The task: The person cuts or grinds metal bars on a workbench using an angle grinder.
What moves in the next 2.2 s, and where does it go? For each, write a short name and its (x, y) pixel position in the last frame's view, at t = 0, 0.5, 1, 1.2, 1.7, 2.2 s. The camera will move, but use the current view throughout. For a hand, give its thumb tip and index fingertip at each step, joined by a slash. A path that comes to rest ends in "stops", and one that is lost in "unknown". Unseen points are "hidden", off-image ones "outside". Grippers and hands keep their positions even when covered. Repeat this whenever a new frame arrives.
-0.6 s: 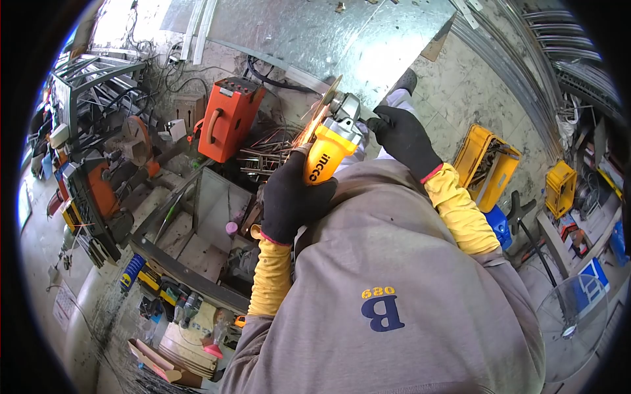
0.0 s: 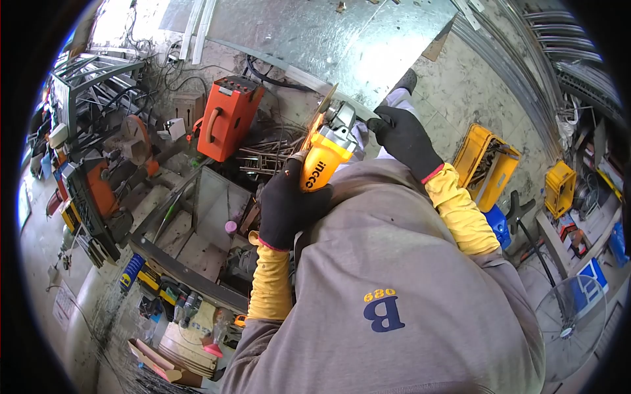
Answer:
yellow angle grinder: (326, 150) (320, 158) (287, 164) (291, 163) (322, 157) (326, 159)
flat silver metal bar: (342, 98) (348, 95) (369, 89) (356, 84) (326, 81) (323, 82)
left hand: (327, 189)/(307, 154) (323, 195)/(304, 161) (302, 201)/(280, 173) (304, 200)/(281, 170) (323, 190)/(305, 158) (327, 191)/(309, 158)
right hand: (371, 122)/(372, 121) (375, 120)/(376, 123) (401, 113)/(397, 118) (399, 128)/(392, 132) (374, 121)/(372, 129) (369, 122)/(373, 125)

